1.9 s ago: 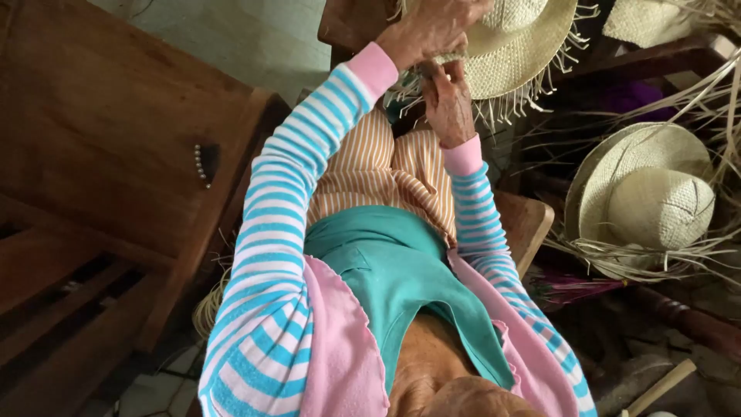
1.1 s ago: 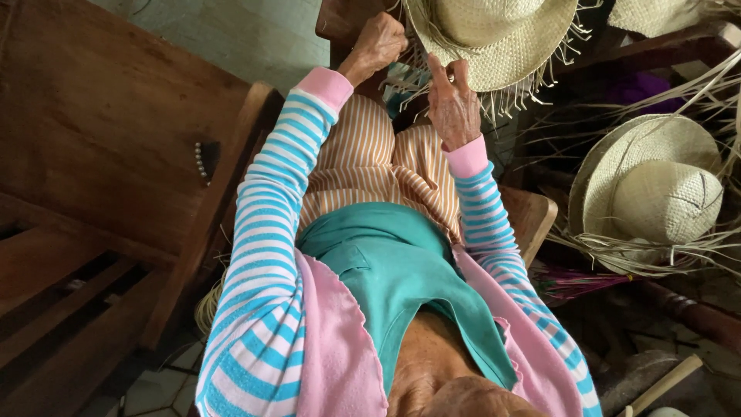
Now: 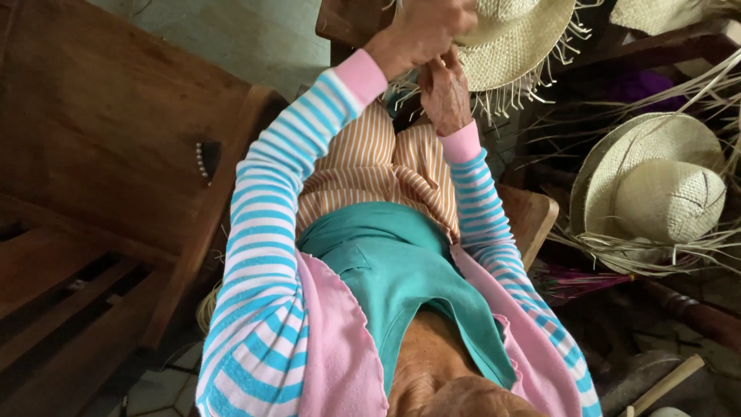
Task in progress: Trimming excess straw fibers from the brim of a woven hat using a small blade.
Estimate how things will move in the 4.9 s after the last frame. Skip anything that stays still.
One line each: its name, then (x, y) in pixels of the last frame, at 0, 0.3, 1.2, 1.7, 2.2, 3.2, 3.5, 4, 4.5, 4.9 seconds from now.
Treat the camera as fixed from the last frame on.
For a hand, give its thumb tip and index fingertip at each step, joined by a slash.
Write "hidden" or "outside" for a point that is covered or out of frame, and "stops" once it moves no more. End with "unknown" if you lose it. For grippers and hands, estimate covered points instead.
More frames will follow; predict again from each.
woven straw hat with fringed brim: (498, 19) (489, 17) (485, 15) (483, 18) (499, 17) (487, 0) (486, 0) (480, 2) (477, 4) (492, 7)
small knife with dark handle: (432, 47) (438, 44) (425, 53) (418, 54) (420, 57) (422, 63) (422, 58) (416, 58) (412, 36) (428, 41)
left hand: (454, 23)/(469, 24) (434, 18)/(429, 22) (401, 43)/(392, 47) (398, 40)/(392, 54) (455, 48)/(460, 3) (405, 52)/(392, 58) (398, 43)/(391, 53) (394, 47)/(389, 56) (412, 45)/(402, 50) (452, 3)/outside
right hand: (428, 64)/(423, 54) (445, 68)/(445, 45) (444, 76)/(430, 49) (436, 74)/(426, 52) (428, 69)/(427, 71) (440, 87)/(430, 65) (440, 82)/(431, 60) (433, 81)/(424, 57) (428, 65)/(418, 38) (419, 72)/(418, 60)

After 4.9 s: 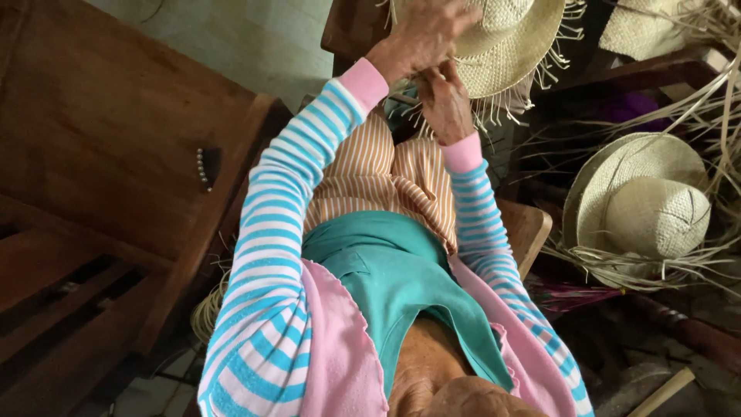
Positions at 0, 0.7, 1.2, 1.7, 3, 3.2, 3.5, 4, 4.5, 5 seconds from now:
small knife with dark handle: (431, 55) (459, 64) (421, 62) (420, 58) (418, 54) (412, 55) (410, 53) (415, 54) (422, 56) (414, 60)
left hand: (454, 19)/outside (410, 47)/(391, 40) (403, 41)/(397, 51) (405, 37)/(396, 50) (401, 38)/(398, 48) (399, 39)/(395, 48) (392, 43)/(392, 45) (450, 25)/(437, 26) (398, 48)/(386, 46) (389, 55)/(385, 58)
right hand: (422, 84)/(421, 72) (444, 87)/(465, 59) (431, 92)/(425, 63) (431, 87)/(424, 58) (428, 82)/(422, 54) (425, 82)/(419, 55) (423, 75)/(414, 52) (416, 69)/(411, 56) (428, 86)/(428, 60) (427, 89)/(421, 62)

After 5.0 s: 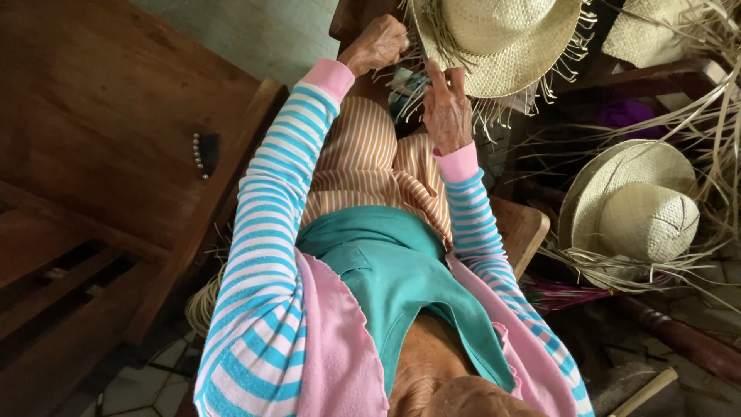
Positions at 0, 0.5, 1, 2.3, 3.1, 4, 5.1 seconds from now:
small knife with dark handle: (425, 57) (422, 58) hidden (426, 63) hidden (429, 77) (423, 62)
left hand: (395, 49)/(391, 52) (405, 41)/(395, 48) (436, 31)/(449, 19) (403, 43)/(392, 54) (477, 54)/(510, 29) (404, 61)/(394, 57) (400, 51)/(396, 55)
right hand: (435, 86)/(432, 59) (430, 84)/(428, 58) (427, 64)/(425, 57) (443, 89)/(434, 63) (425, 90)/(429, 72) (441, 98)/(435, 77) (439, 83)/(431, 60)

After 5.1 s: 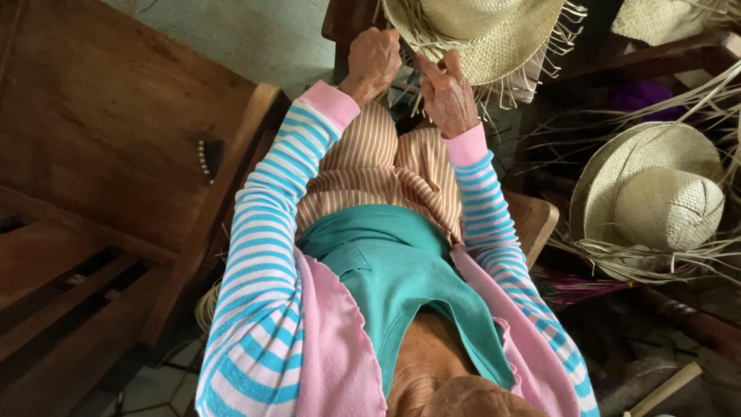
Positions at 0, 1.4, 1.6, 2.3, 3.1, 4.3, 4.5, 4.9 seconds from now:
woven straw hat with fringed brim: (475, 16) (503, 16) (499, 15) (492, 10) (481, 10) (472, 7) (476, 7) (484, 7)
small knife with dark handle: (412, 54) (451, 51) (429, 51) (420, 47) (399, 18) (401, 42) (404, 43) (414, 44)
left hand: (392, 46)/(389, 50) (405, 42)/(390, 31) (403, 34)/(397, 43) (399, 21)/(389, 28) (405, 23)/(399, 32) (390, 22)/(387, 26) (418, 32)/(416, 36) (462, 20)/(465, 8)
right hand: (430, 75)/(420, 52) (450, 85)/(455, 57) (439, 81)/(437, 54) (432, 73)/(426, 45) (416, 53)/(409, 26) (411, 65)/(405, 40) (405, 62)/(402, 48) (422, 62)/(417, 43)

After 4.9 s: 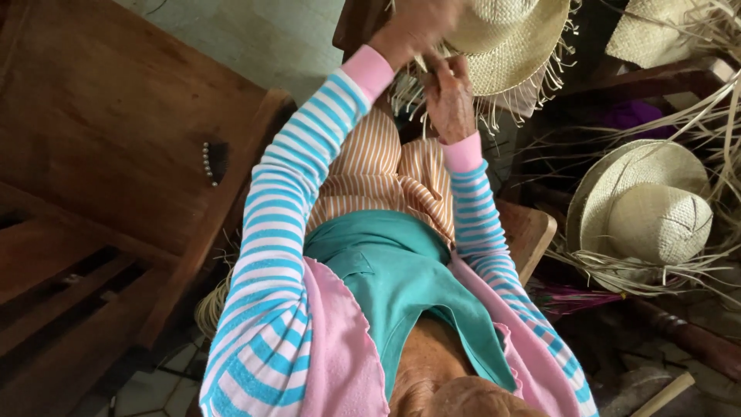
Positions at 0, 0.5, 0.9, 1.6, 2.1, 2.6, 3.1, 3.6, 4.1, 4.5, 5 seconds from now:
woven straw hat with fringed brim: (492, 21) (480, 21) (480, 20) (477, 21) (490, 21) (485, 24) (494, 21) (492, 20) stops
small knife with dark handle: (424, 53) (416, 61) (412, 61) (408, 60) (421, 60) (434, 60) (443, 56) (438, 61) (425, 60) (434, 56) (446, 51)
left hand: (471, 32)/(475, 21) (393, 51)/(388, 55) (394, 48)/(385, 54) (391, 46)/(385, 52) (467, 45)/(469, 47) (408, 54)/(397, 52) (415, 48)/(397, 41) (413, 48)/(400, 53) (404, 45)/(402, 53) (423, 45)/(428, 42) (438, 30)/(425, 32)
right hand: (430, 71)/(426, 52) (430, 88)/(423, 63) (426, 86)/(419, 63) (422, 82)/(415, 59) (415, 79)/(412, 60) (444, 87)/(441, 67) (455, 85)/(449, 60) (447, 81)/(444, 59) (441, 81)/(431, 59) (421, 45)/(426, 44) (450, 74)/(446, 50)

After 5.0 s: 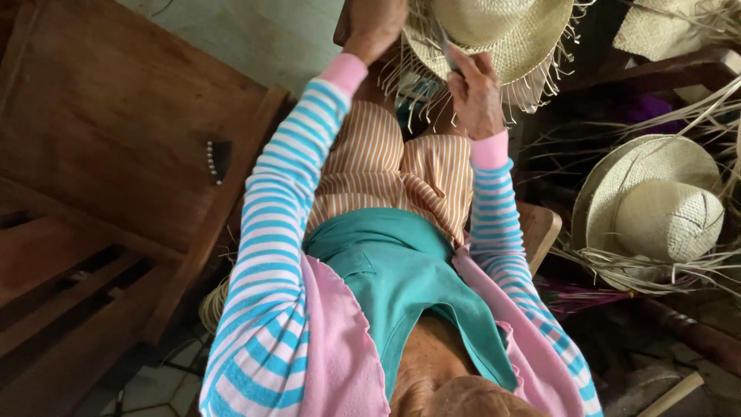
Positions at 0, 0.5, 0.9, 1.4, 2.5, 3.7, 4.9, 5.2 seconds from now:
small knife with dark handle: (447, 50) (430, 64) (430, 59) (428, 59) (433, 56) (419, 63) (466, 57) (460, 45)
left hand: (439, 29)/(426, 31) (404, 57)/(391, 50) (406, 47)/(395, 44) (404, 44)/(394, 51) (455, 26)/(437, 22) (398, 56)/(396, 61) (417, 28)/(397, 36) (408, 46)/(389, 36)
right hand: (452, 73)/(446, 48) (446, 85)/(437, 65) (442, 77)/(436, 58) (444, 79)/(435, 58) (438, 72)/(431, 53) (441, 79)/(427, 61) (464, 80)/(476, 50) (450, 73)/(465, 42)

